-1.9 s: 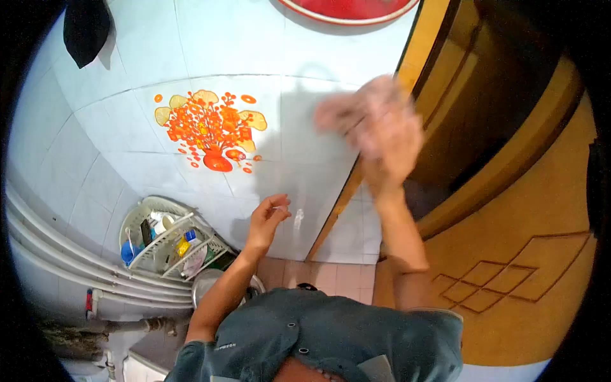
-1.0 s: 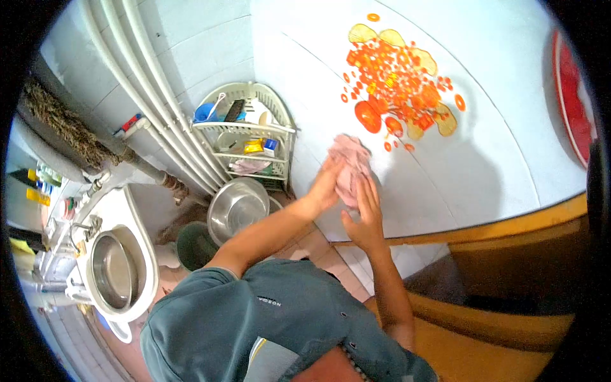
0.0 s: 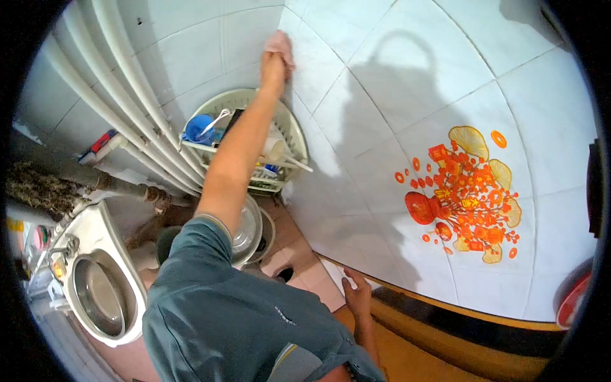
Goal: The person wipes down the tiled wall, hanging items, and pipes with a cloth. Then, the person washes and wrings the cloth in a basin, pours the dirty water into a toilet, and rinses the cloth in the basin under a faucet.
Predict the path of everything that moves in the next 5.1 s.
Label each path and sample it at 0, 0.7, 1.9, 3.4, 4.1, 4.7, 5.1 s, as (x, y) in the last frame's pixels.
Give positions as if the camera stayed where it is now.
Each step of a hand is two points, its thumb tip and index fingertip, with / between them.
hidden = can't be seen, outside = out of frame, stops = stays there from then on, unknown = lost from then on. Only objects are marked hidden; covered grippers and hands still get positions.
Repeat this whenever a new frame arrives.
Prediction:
pink cloth: (280, 50) (372, 205) (346, 197) (383, 277) (376, 244) (343, 224) (338, 210)
left hand: (280, 49)/(287, 53) (371, 207)/(365, 187) (344, 196)/(350, 193) (376, 275)/(377, 267) (329, 274)/(333, 264) (311, 249)/(312, 240) (307, 245)/(307, 237)
right hand: (344, 277)/(346, 267) (371, 234)/(379, 217) (397, 289)/(388, 279) (389, 288)/(398, 278) (372, 250)/(369, 243) (333, 227)/(331, 219) (332, 224)/(330, 218)

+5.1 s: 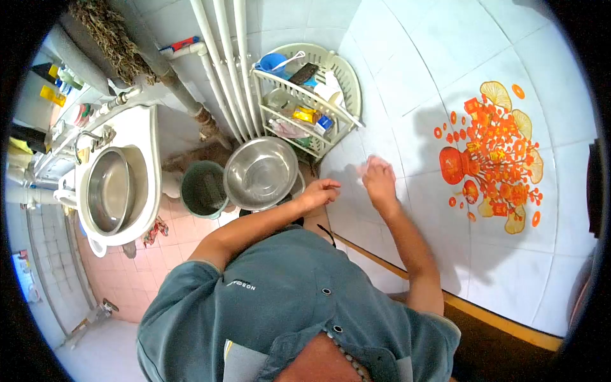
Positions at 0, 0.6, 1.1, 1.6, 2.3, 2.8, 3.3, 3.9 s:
pink cloth: (375, 168) (308, 155) (270, 78) hidden hidden outside hidden outside
left hand: (337, 190)/(339, 186) (307, 164)/(309, 142) (258, 69)/(255, 60) unknown
right hand: (366, 180)/(365, 174) (307, 157)/(307, 143) (290, 63)/(285, 62) unknown

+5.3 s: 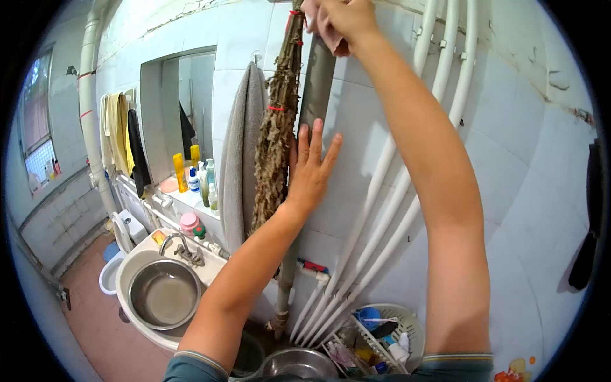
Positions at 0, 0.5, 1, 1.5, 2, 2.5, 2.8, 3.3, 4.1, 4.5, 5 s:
pink cloth: (327, 24) (321, 35) (303, 172) (292, 276) (291, 295) (295, 294) (381, 157) (368, 219) (434, 138) (442, 106) (435, 139)
left hand: (313, 160)/(340, 133) (311, 165)/(310, 129) (297, 191)/(287, 158) (296, 246)/(279, 215) (298, 255)/(279, 233) (286, 295)/(278, 278) (314, 282)/(312, 266) (354, 213)/(347, 190) (412, 183)/(417, 150) (403, 204)/(403, 163) (401, 204)/(400, 166)
right hand: outside (311, 51)/(340, 28) (283, 191)/(311, 172) (289, 277)/(300, 262) (292, 275)/(301, 261) (299, 292)/(306, 277) (378, 177)/(395, 149) (349, 234)/(354, 217) (431, 157)/(438, 136) (446, 112)/(452, 95) (442, 144)/(450, 126)

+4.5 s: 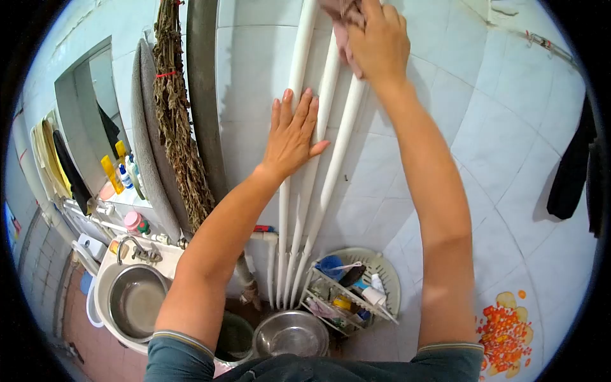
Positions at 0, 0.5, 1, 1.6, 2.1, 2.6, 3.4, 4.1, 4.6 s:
pink cloth: (346, 24) (345, 62) (372, 23) (344, 136) (331, 181) (313, 188) (288, 209) (288, 246) (287, 253)
left hand: (326, 141)/(315, 97) (325, 141)/(313, 101) (325, 142)/(314, 100) (314, 159)/(313, 119) (319, 197)/(305, 173) (298, 195)/(293, 187) (279, 214)/(272, 214) (289, 255)/(284, 251) (291, 256)/(287, 256)
right hand: (352, 30)/(357, 10) (354, 66)/(361, 45) (356, 44)/(374, 35) (333, 150)/(347, 139) (312, 200)/(330, 185) (298, 209)/(307, 192) (278, 229)/(286, 204) (280, 262)/(286, 252) (287, 269)/(285, 258)

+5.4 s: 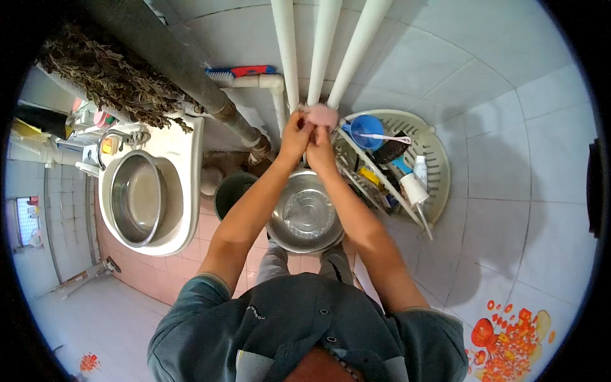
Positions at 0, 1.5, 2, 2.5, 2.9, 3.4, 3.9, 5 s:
pink cloth: (321, 117) (307, 134) (283, 131) (284, 136) (289, 142) (292, 147) (294, 150) (306, 144)
left hand: (312, 120)/(311, 117) (306, 146)/(302, 137) (285, 138)/(283, 133) (284, 141)/(282, 136) (293, 152)/(291, 147) (295, 152)/(292, 145) (297, 150)/(295, 142) (307, 154)/(307, 149)
right hand: (306, 136)/(311, 116) (304, 148)/(307, 137) (283, 147)/(283, 133) (281, 151)/(280, 140) (289, 158)/(289, 144) (297, 156)/(293, 147) (298, 153)/(299, 144) (313, 152)/(313, 146)

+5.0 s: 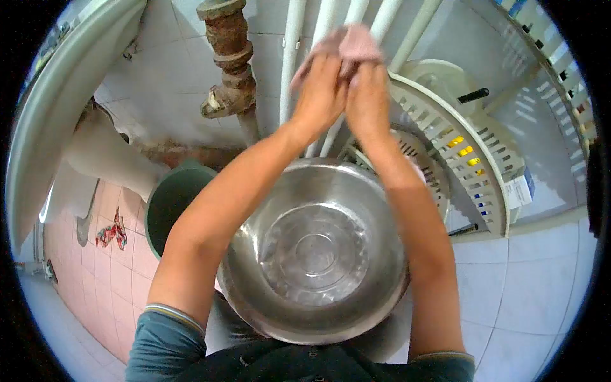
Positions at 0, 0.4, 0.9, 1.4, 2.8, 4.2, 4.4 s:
pink cloth: (344, 52) (319, 120) (301, 90) (284, 95) (335, 96) (313, 121) (319, 93)
left hand: (344, 77)/(345, 62) (316, 110)/(317, 108) (284, 84)/(288, 84) (280, 88)/(282, 86) (322, 89)/(336, 88) (289, 111)/(285, 103) (286, 110)/(282, 102)
right hand: (354, 81)/(358, 62) (325, 117)/(322, 104) (302, 103)/(301, 91) (290, 121)/(284, 100) (326, 117)/(344, 86) (319, 121)/(318, 105) (329, 102)/(328, 86)

